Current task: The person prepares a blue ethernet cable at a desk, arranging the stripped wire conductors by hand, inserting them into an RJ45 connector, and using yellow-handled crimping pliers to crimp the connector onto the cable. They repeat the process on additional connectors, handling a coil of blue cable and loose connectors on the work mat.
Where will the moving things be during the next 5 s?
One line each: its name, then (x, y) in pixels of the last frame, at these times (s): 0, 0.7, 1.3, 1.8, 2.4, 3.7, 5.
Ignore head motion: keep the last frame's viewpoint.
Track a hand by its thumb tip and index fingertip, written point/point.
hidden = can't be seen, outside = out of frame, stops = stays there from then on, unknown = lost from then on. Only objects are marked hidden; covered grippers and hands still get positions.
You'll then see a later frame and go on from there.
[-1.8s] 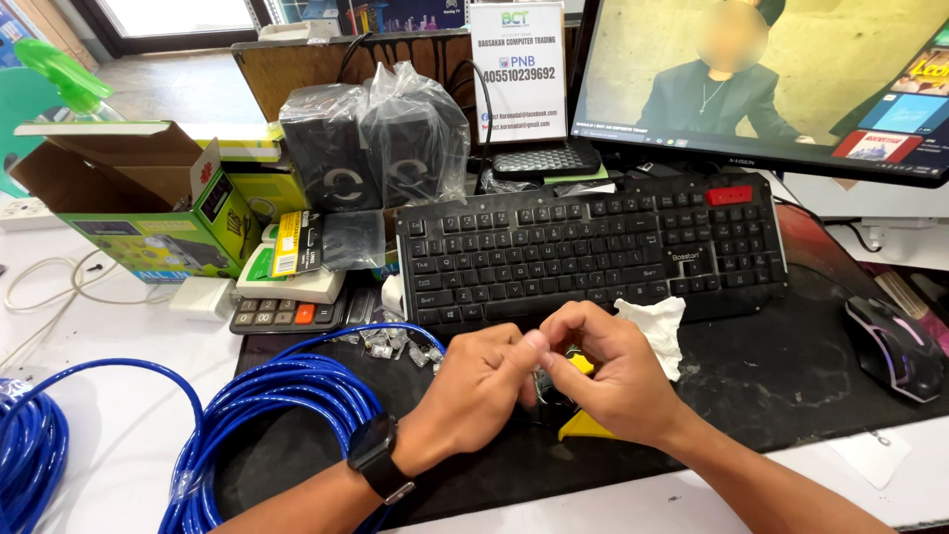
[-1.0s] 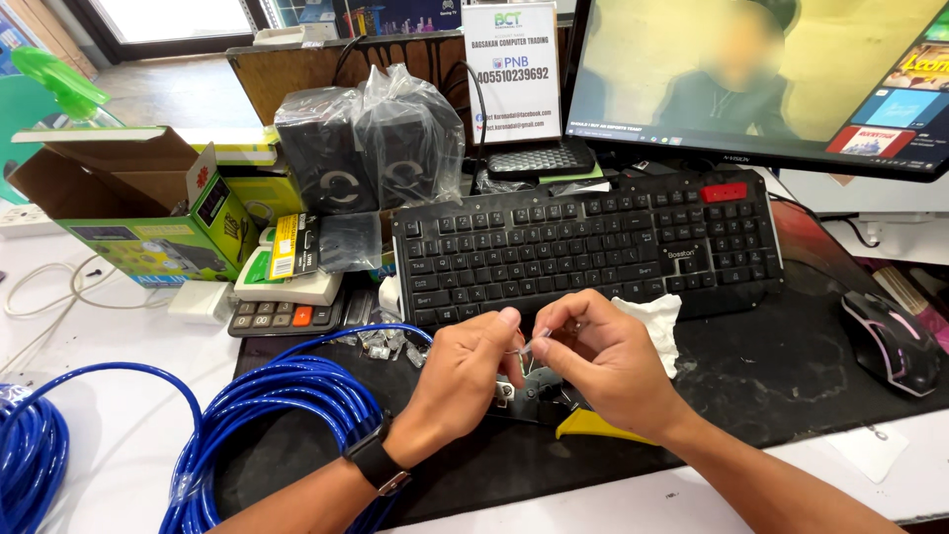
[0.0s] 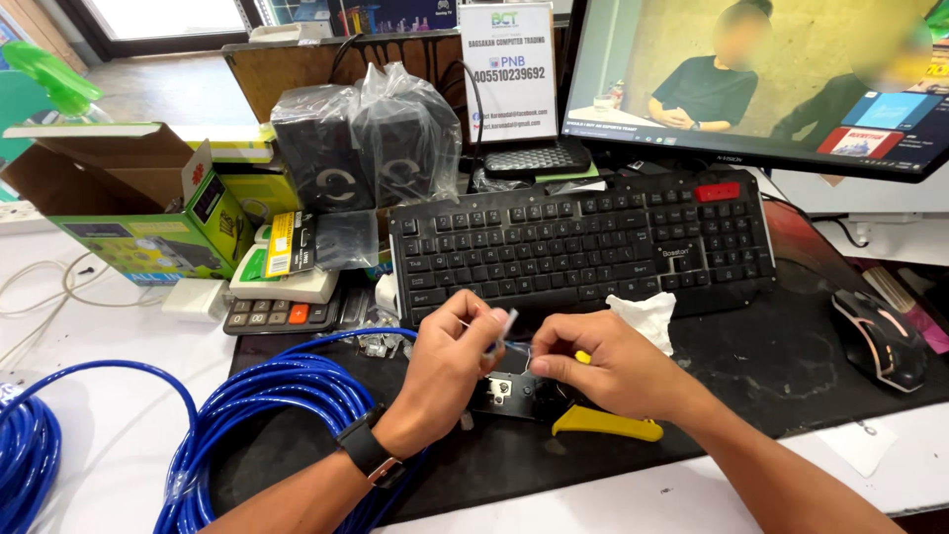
blue ethernet cable with stripped end: (498, 343) (506, 348) (514, 375) (557, 404) (548, 379) (518, 350) (494, 336)
left hand: (500, 313)/(491, 331) (498, 317)/(500, 339) (514, 341)/(518, 362) (559, 389)/(545, 394) (543, 368)/(525, 373) (508, 325)/(505, 333) (516, 343)/(500, 314)
right hand: (536, 368)/(545, 365) (547, 335)/(534, 341) (534, 359)/(529, 368) (573, 393)/(578, 399) (564, 372)/(568, 380) (544, 351)/(536, 358) (613, 473)/(554, 353)

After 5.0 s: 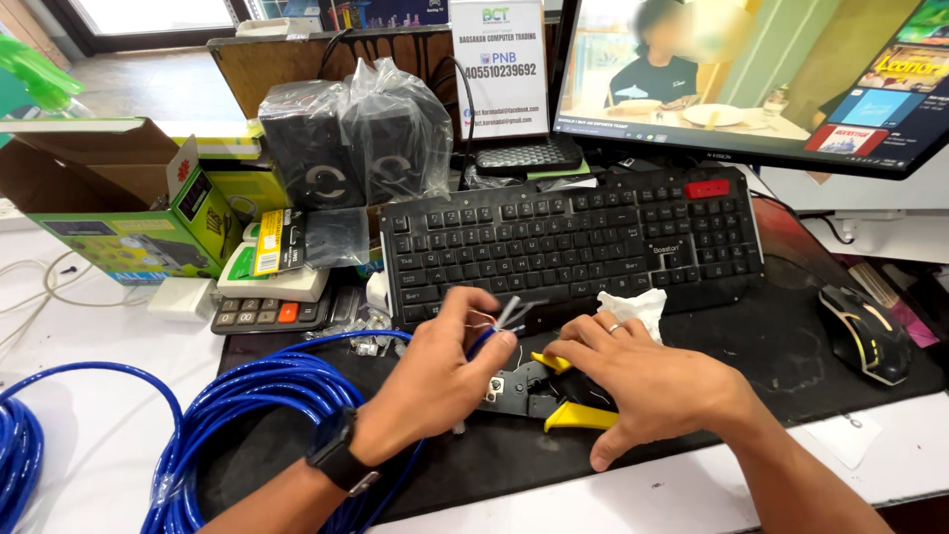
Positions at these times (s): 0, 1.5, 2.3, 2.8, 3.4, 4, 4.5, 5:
blue ethernet cable with stripped end: (486, 334) (512, 358) (520, 373) (521, 374) (505, 369) (484, 317) (525, 369) (517, 356)
yellow-handled crimping pliers: (556, 393) (542, 378) (527, 392) (529, 393) (562, 328) (591, 380) (583, 389) (583, 389)
left hand: (508, 340)/(492, 311) (511, 375)/(519, 359) (506, 353)/(518, 350) (508, 354)/(513, 347) (503, 345)/(516, 342) (479, 315)/(475, 321) (529, 365)/(522, 365) (525, 367)/(512, 360)
right hand: (605, 469)/(547, 350) (577, 404)/(538, 304) (575, 413)/(521, 332) (576, 409)/(528, 337) (588, 409)/(553, 294) (632, 431)/(585, 340) (560, 351)/(547, 328) (531, 354)/(525, 346)

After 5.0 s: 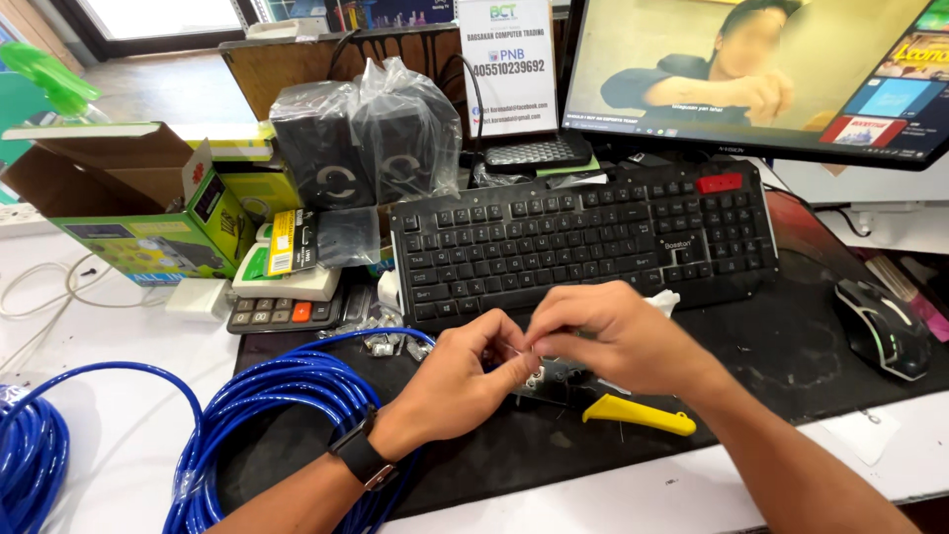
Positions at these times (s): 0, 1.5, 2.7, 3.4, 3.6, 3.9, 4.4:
blue ethernet cable with stripped end: (528, 353) (541, 363) (547, 388) (537, 365) (534, 358) (531, 355) (539, 368)
left hand: (536, 364)/(523, 357) (546, 373)/(532, 384) (543, 377)/(536, 377) (534, 361)/(523, 362) (530, 352)/(522, 357) (526, 348)/(521, 353) (535, 372)/(526, 371)
right hand: (542, 351)/(536, 343) (555, 311)/(567, 309) (554, 356)/(555, 360) (537, 331)/(548, 338) (538, 337)/(530, 324) (541, 353)/(533, 342) (537, 344)/(551, 348)

